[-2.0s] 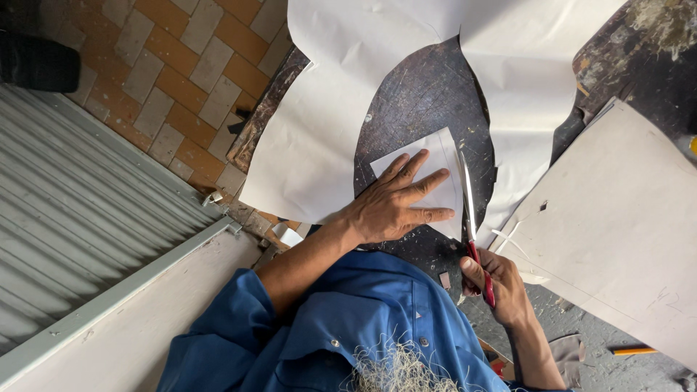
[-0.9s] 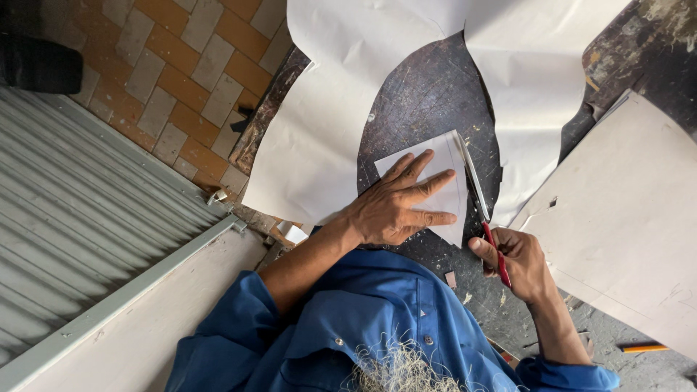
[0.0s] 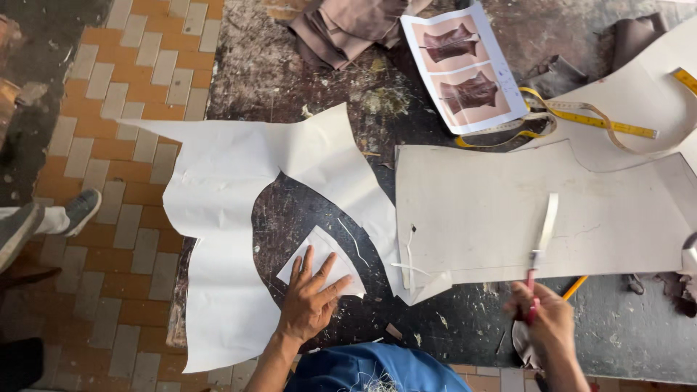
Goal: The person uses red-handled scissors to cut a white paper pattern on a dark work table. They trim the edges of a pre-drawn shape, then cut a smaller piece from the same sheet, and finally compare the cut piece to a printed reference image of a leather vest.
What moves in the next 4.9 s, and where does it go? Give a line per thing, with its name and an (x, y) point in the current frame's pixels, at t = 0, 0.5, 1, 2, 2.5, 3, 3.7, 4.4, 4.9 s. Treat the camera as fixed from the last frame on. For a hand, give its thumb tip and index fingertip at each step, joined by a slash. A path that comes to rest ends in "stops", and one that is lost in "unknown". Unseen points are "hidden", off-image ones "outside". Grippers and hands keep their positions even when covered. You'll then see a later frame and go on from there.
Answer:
red-handled scissors: (536, 259) outside hidden hidden hidden outside stops
small white paper pattern piece: (321, 265) (330, 253) (330, 260) (337, 267) (320, 275) (310, 262) (302, 276) (312, 276) (388, 274)
printed picture of a leather vest: (462, 70) (462, 70) (462, 70) (462, 70) (462, 70) (462, 70) (462, 72) (482, 82) (492, 139)
large cardboard pattern with pencil marks: (544, 215) (544, 215) (517, 216) hidden hidden hidden hidden hidden hidden
left hand: (339, 294)/(351, 279) (343, 280)/(361, 256) (339, 286)/(361, 259) (344, 293)/(364, 266) (334, 301)/(349, 274) (324, 291)/(340, 262) (326, 298)/(331, 275) (328, 297)/(339, 270) (395, 287)/(418, 272)
right hand: (517, 289)/(514, 291) (666, 288)/(664, 292) (659, 244)/(657, 243) unknown

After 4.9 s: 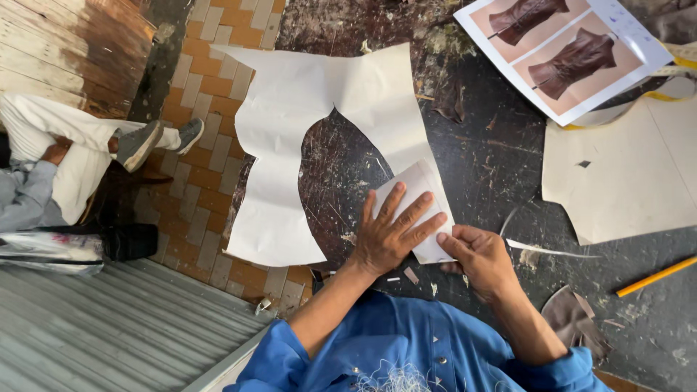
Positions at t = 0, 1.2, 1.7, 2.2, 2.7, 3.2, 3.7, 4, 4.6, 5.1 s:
red-handled scissors: outside outside outside outside (504, 281) (503, 264) (511, 268) (515, 262) (526, 262) (541, 268)
small white paper pattern piece: (415, 209) (458, 201) (457, 195) (463, 197) (462, 193) (458, 193) (459, 193) stops
left hand: (419, 223)/(444, 211) (462, 234)/(475, 222) (460, 226)/(473, 221) (466, 231)/(482, 223) stops
right hand: (442, 235)/(434, 236) (496, 223)/(505, 220) outside outside (494, 315)/(485, 335) (483, 296)/(485, 323) (493, 300)/(498, 326) (498, 297)/(507, 323) (512, 297)/(533, 327) (531, 299)/(540, 321)

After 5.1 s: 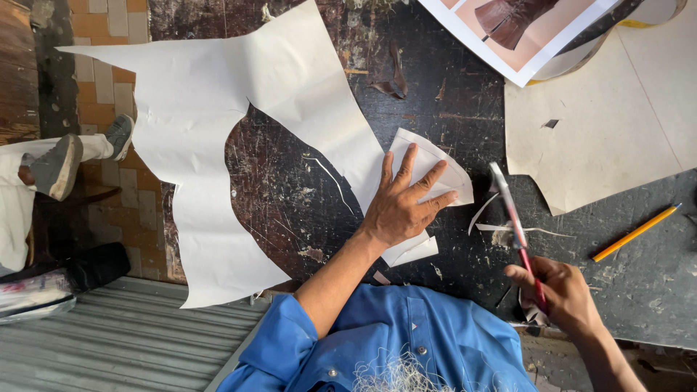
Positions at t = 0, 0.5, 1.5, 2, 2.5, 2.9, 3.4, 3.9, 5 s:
red-handled scissors: (521, 242) outside stops
small white paper pattern piece: (428, 171) (431, 172) (455, 152) (444, 116) (458, 90) (569, 151) (609, 259) (579, 266) (568, 255)
printed picture of a leather vest: (510, 17) (510, 17) (510, 17) (510, 17) outside (486, 17) (454, 202) (453, 198) (464, 193)
left hand: (439, 209)/(455, 199) (443, 211)/(453, 195) (436, 149)/(457, 140) (428, 84)/(436, 94) (381, 18)/outside (440, 91)/(462, 63) (445, 259)/(457, 234) (437, 245)/(454, 231) (437, 240)/(447, 235)
right hand: (513, 268)/(525, 287) (667, 271)/(675, 284) (476, 194)/(493, 150) (502, 116)/(513, 91) (483, 87)/(490, 71) (612, 166)/(621, 155) (638, 265)/(642, 261) (620, 286)/(625, 280) (604, 268)/(613, 265)

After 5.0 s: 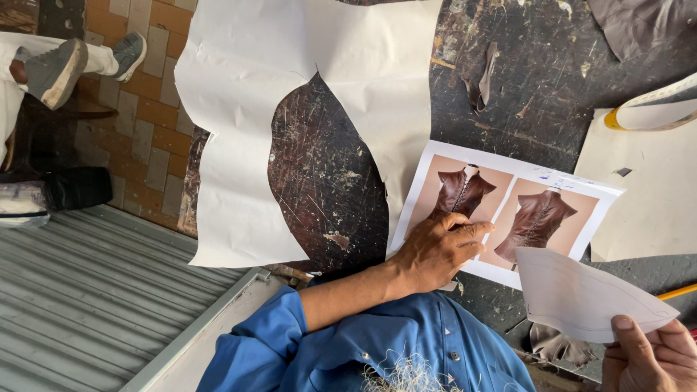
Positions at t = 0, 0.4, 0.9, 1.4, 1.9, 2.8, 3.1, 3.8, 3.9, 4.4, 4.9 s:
small white paper pattern piece: (586, 296) (561, 280) (519, 275) (501, 281) (509, 297) (510, 314) (504, 218) (504, 289) (503, 290) (515, 268) (506, 265)
printed picture of a leather vest: (504, 213) (497, 212) (503, 228) stops
left hand: (465, 254)/(476, 251) (468, 253)/(474, 249) (478, 273)/(477, 237) (466, 271)/(465, 248) (473, 283)/(469, 231) (500, 331)/(526, 321) (482, 204)/(486, 206) (493, 294)/(483, 262) (497, 290)/(486, 247) (479, 274)/(475, 245) (467, 260)/(467, 240)
right hand: (620, 317)/(629, 315) (603, 302)/(604, 290) (562, 299)/(567, 282) (545, 302)/(550, 291) (537, 311)/(554, 299) (565, 283)/(566, 272) (547, 278)/(524, 276) (560, 293)/(531, 267) (530, 285)/(528, 258) (546, 279)/(569, 260) (537, 276)/(551, 255)

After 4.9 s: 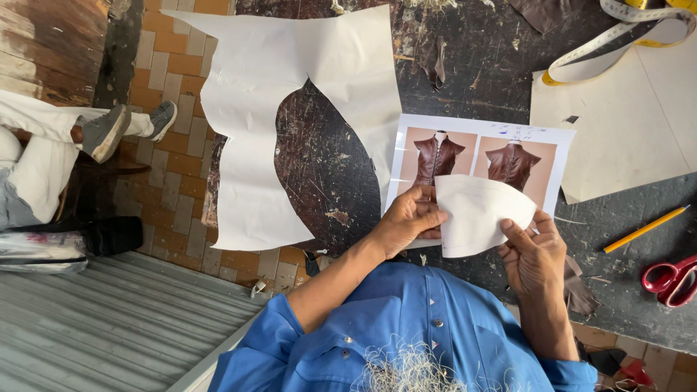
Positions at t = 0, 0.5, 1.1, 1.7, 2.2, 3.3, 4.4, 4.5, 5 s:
red-handled scissors: (677, 280) (677, 280) (677, 280) (677, 280) (677, 280) (677, 280) (677, 280) (677, 280) (690, 266)
small white paper pattern piece: (479, 215) (440, 222) (455, 185) (457, 201) (464, 221) (466, 225) (465, 204) (459, 194) (444, 138)
left hand: (443, 212)/(442, 198) (423, 189)/(420, 176) (439, 204)/(444, 182) (446, 237)/(459, 214) (444, 256)/(465, 237) (442, 260)/(464, 253) (460, 226)/(478, 218) (460, 219)/(476, 206) (462, 177)/(467, 140)
right hand: (507, 219)/(519, 203) (466, 231)/(462, 219) (473, 198)/(478, 194) (475, 220)/(491, 192) (474, 238)/(490, 202) (493, 247)/(496, 246) (586, 239)/(592, 235) (642, 263)/(655, 267) (660, 273)/(660, 270)

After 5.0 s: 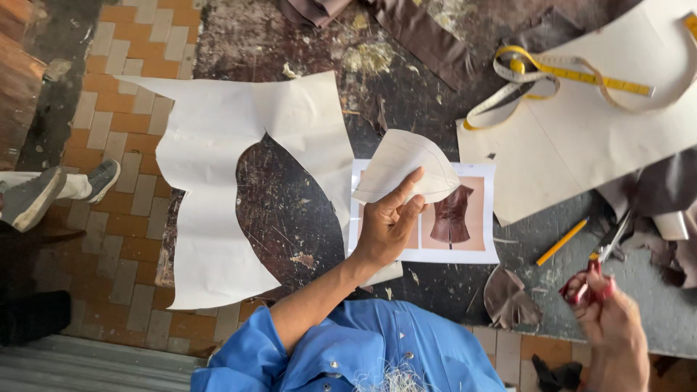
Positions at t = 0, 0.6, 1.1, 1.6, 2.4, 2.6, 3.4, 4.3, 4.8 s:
red-handled scissors: (598, 259) (439, 256) (435, 256) (433, 256) (474, 280) (470, 279) (469, 274) (449, 278) (575, 273)
small white paper pattern piece: (405, 170) (402, 152) (397, 155) (399, 154) (392, 170) (391, 181) (390, 182) (391, 195) (394, 196)
left hand: (423, 201)/(424, 171) (436, 196)/(424, 153) (433, 199)/(428, 161) (434, 198)/(433, 162) (402, 223)/(395, 188) (400, 232)/(391, 196) (400, 223)/(393, 195) (375, 216)/(384, 180) (379, 224)/(396, 175)
right hand: (582, 276)/(582, 275) (434, 281)/(425, 282) (427, 274)/(420, 276) (427, 269)/(417, 275) (462, 301)/(464, 317) (458, 300)/(462, 319) (458, 298)/(461, 313) (445, 301)/(453, 318) (548, 290)/(562, 312)

